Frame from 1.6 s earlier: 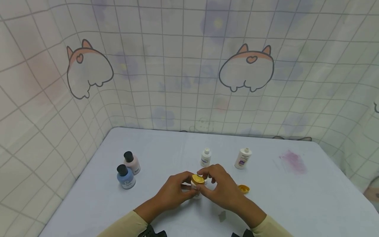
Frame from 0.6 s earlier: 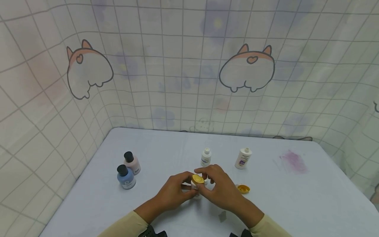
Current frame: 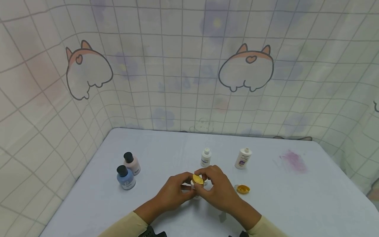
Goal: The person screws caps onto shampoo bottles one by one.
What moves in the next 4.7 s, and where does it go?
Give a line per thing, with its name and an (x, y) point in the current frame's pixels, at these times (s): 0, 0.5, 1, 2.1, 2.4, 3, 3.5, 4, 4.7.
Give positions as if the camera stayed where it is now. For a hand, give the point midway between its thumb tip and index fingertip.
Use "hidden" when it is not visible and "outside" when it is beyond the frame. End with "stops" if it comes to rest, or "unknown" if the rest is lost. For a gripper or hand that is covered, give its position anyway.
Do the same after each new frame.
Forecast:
right hand: (194, 178) (193, 178) (195, 179) (196, 179) (196, 179) (196, 180) (195, 179) (198, 180) (206, 180)

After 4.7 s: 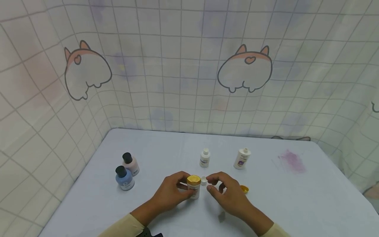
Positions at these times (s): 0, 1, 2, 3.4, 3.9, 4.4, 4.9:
yellow oval cap: (194, 180) (185, 173) (176, 163) (168, 151) (166, 149) stops
cream shampoo bottle with purple label: (194, 190) (185, 184) (177, 173) (169, 162) (167, 160) stops
left hand: (194, 183) (185, 177) (177, 167) (169, 156) (167, 153) (165, 152) (164, 151)
right hand: (206, 180) (212, 181) (217, 182) stops

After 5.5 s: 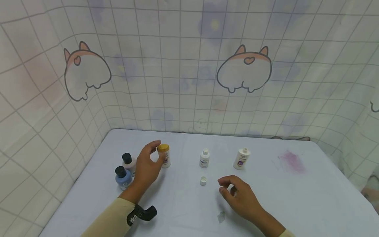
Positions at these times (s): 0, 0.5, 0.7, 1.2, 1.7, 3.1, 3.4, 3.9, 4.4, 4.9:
left hand: (164, 147) (167, 144) (170, 145) (182, 152) (190, 158) (197, 158) (199, 157) (202, 157) stops
right hand: (218, 183) (216, 182) (216, 181) (214, 180) (211, 179) (204, 176) stops

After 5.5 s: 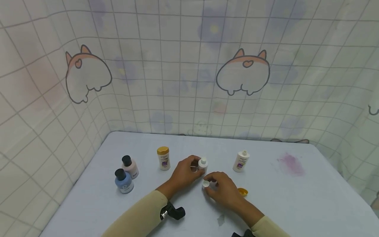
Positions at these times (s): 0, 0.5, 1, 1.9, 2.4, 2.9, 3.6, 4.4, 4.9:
small round white bottle: (203, 166) (202, 172) (200, 181) (200, 188) stops
small white round cap: (206, 184) (210, 186) (214, 187) (216, 189) (216, 188) (214, 186) (213, 185) (209, 183) (208, 182)
left hand: (202, 164) (201, 170) (200, 178) (201, 186) stops
right hand: (204, 182) (207, 184) (211, 185) (213, 188) (213, 186) (211, 184) (210, 184) (206, 181) (206, 181)

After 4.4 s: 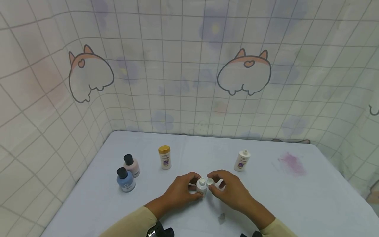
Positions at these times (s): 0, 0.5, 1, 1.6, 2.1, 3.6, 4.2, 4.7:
small white round cap: (210, 182) (209, 181) (209, 180) (204, 178) (203, 179) (202, 182) (203, 179) (203, 179)
right hand: (207, 180) (207, 179) (205, 178) (199, 176) (197, 177) (198, 178) stops

